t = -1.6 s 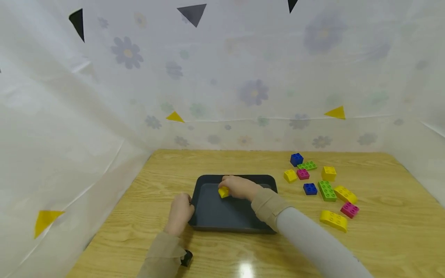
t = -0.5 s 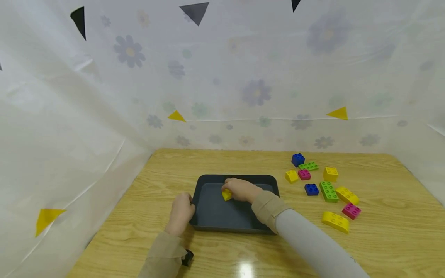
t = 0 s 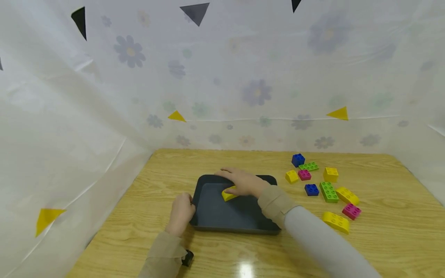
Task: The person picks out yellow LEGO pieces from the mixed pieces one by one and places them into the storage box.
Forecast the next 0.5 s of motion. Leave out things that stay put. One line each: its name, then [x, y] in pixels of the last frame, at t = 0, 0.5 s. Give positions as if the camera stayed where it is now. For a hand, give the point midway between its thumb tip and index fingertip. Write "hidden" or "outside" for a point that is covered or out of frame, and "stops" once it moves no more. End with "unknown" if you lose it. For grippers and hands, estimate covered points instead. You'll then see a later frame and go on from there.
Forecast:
right hand: [222, 183] [241, 159]

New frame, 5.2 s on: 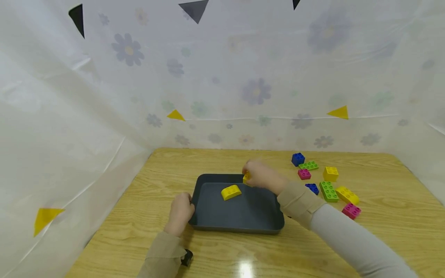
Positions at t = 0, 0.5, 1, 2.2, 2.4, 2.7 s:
small yellow LEGO brick: [247, 179] [248, 187] [249, 191] stops
right hand: [246, 179] [247, 184] [248, 189] [236, 179] [234, 173] [242, 165]

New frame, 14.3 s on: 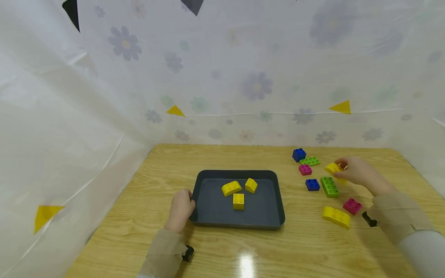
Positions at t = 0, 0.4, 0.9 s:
long yellow curved LEGO brick: [337, 172] [319, 165] hidden
right hand: [335, 169] [317, 163] unknown

